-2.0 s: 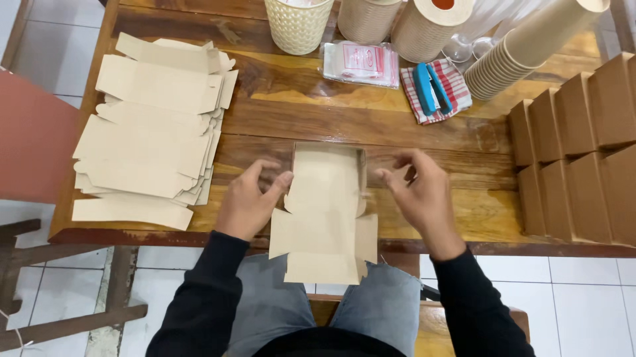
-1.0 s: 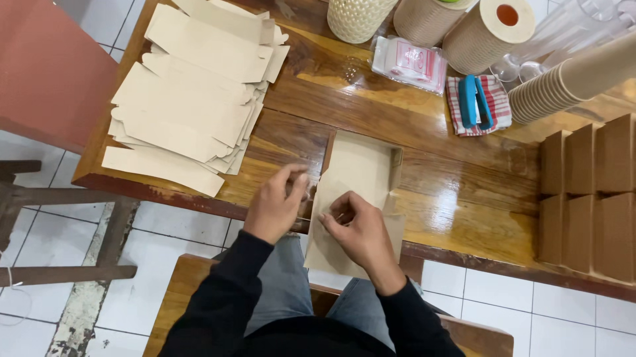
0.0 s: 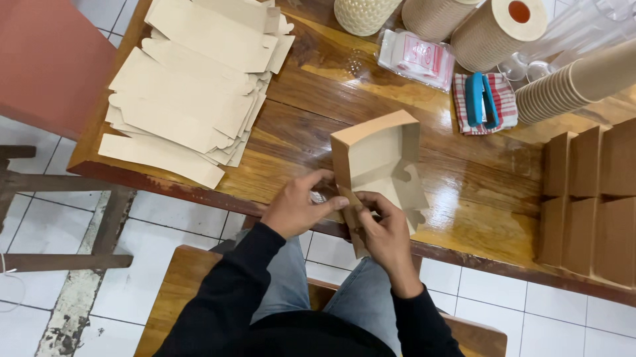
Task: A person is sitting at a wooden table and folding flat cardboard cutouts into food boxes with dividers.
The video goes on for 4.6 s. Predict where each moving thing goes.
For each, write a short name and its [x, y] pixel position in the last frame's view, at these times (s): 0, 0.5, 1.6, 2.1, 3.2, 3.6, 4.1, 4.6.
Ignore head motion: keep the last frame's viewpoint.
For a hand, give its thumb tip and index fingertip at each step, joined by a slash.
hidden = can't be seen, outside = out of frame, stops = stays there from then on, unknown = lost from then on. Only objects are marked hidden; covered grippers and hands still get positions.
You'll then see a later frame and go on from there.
brown cardboard food box: [378, 178] [382, 180] [372, 169] [372, 166] [364, 167] [369, 166] [370, 167] [353, 164]
left hand: [352, 202]/[339, 177] [346, 199]/[341, 180] [341, 201]/[333, 190] [340, 202]/[334, 193] [323, 182]/[300, 146] [327, 180]/[310, 145] [334, 172]/[323, 139] [383, 200]/[382, 174]
right hand: [361, 205]/[357, 194] [364, 205]/[359, 191] [357, 213]/[348, 196] [351, 216]/[348, 204] [354, 212]/[350, 206] [343, 220]/[356, 202] [410, 169]/[421, 152] [381, 210]/[388, 203]

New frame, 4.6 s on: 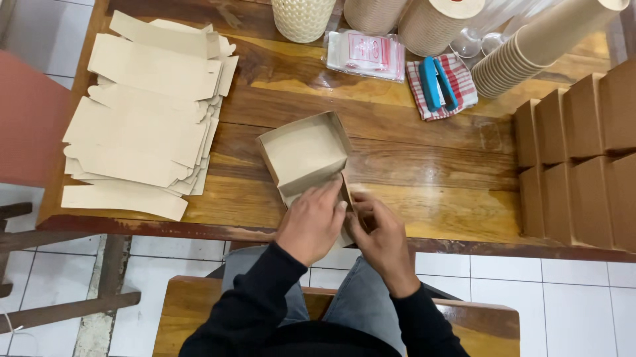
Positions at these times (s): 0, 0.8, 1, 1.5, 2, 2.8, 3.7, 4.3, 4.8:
brown cardboard food box: [310, 174] [316, 166] [321, 162] [320, 169] [321, 164] [317, 166] [313, 168] [312, 169] [317, 166]
left hand: [344, 204]/[343, 178] [344, 195]/[347, 135] [342, 193]/[356, 134] [318, 210]/[300, 155] [320, 201]/[280, 149] [325, 204]/[287, 159] [331, 207]/[331, 189] [337, 209]/[338, 191] [335, 216]/[345, 203]
right hand: [346, 214]/[351, 206] [341, 221]/[340, 215] [358, 204]/[358, 196] [349, 199]/[343, 189] [344, 200]/[335, 197] [340, 205]/[342, 203] [339, 198]/[341, 194] [347, 200]/[340, 197] [349, 205]/[365, 209]

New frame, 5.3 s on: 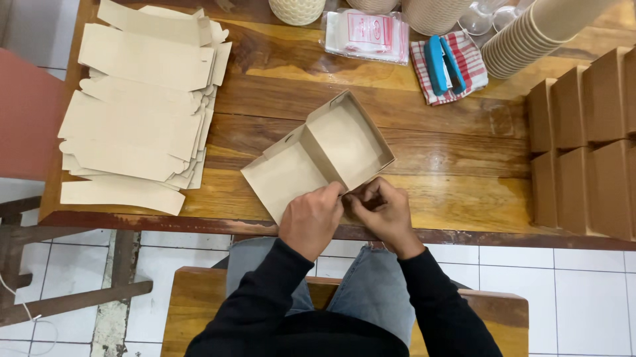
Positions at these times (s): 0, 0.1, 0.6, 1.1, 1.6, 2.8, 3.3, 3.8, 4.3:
left hand: [334, 202]/[340, 198] [333, 203]/[340, 202] [331, 201]/[339, 202] [277, 186]/[262, 172] [301, 209]/[267, 169] [288, 181]/[269, 170] [284, 190]/[271, 170] [295, 202]/[282, 176] [282, 198]/[247, 164]
right hand: [350, 197]/[367, 202] [350, 197]/[366, 202] [348, 199]/[359, 201] [348, 174]/[361, 171] [368, 173]/[381, 159] [357, 201]/[362, 194] [293, 227]/[297, 218] [303, 206]/[305, 194] [295, 208]/[284, 203]

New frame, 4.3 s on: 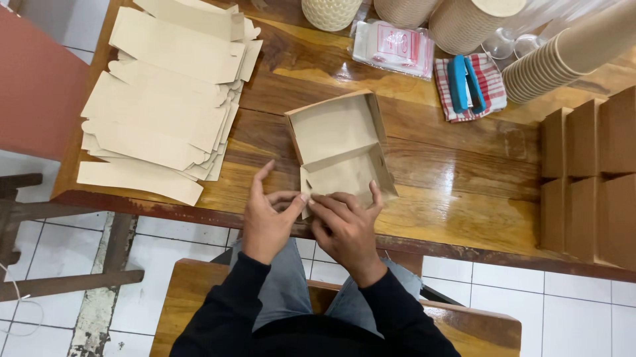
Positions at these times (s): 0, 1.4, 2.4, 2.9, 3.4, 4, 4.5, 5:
brown cardboard food box: [340, 157] [321, 146] [322, 145] [319, 144] [324, 140] [330, 148] [328, 152] [310, 155]
left hand: [304, 199]/[270, 162] [325, 190]/[329, 181] [330, 188]/[328, 154] [332, 192]/[336, 191] [332, 197]/[341, 197] [329, 205]/[336, 207] [311, 213]/[327, 210] [358, 177]/[340, 166]
right hand: [316, 210]/[307, 204] [347, 205]/[344, 200] [347, 198]/[362, 181] [344, 205]/[354, 183] [353, 197]/[363, 176] [389, 175]/[404, 154] [369, 194]/[384, 172] [342, 213]/[358, 195]

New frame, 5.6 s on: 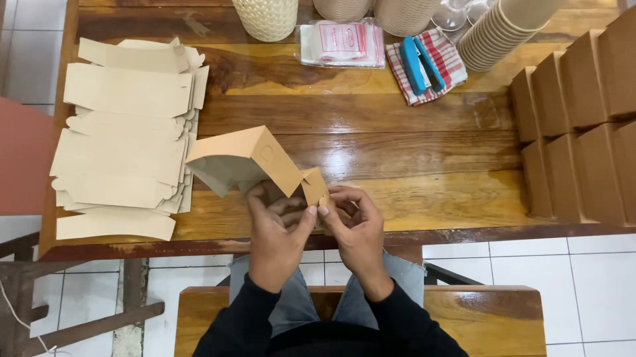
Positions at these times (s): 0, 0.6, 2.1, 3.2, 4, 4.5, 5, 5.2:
brown cardboard food box: [266, 177] [263, 177] [268, 193] [301, 169] [310, 163] [306, 165] [300, 170] [305, 182]
left hand: [312, 208]/[270, 182] [311, 213]/[256, 176] [325, 231]/[322, 217] [326, 224]/[316, 224] [269, 197]/[231, 134] [280, 186]/[228, 132] [247, 162]/[233, 120] [251, 190]/[252, 146]
right hand: [321, 207]/[331, 196] [318, 214]/[327, 202] [324, 214]/[335, 209] [339, 208]/[341, 187] [345, 204]/[351, 174] [343, 181]/[347, 166] [334, 184]/[351, 150] [339, 181]/[352, 145]

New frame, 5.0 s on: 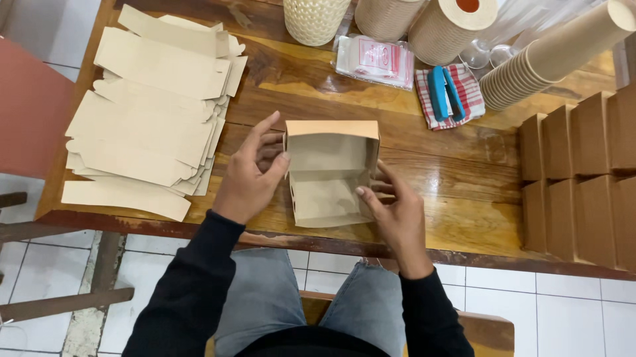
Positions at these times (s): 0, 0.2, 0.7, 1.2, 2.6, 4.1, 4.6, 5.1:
brown cardboard food box: [331, 173] [335, 185] [325, 206] [334, 202] [335, 201] stops
left hand: [285, 156]/[277, 113] [282, 184]/[293, 142] [277, 215]/[292, 188] [283, 223]/[288, 185] [310, 238]/[300, 193] [324, 242]/[302, 192] [317, 238]/[306, 200] [315, 236]/[305, 198]
right hand: [358, 191]/[379, 162] [365, 189]/[383, 157] [339, 256]/[378, 180] [372, 209]/[383, 170] [384, 189]/[373, 185] [352, 201]/[375, 178] stops

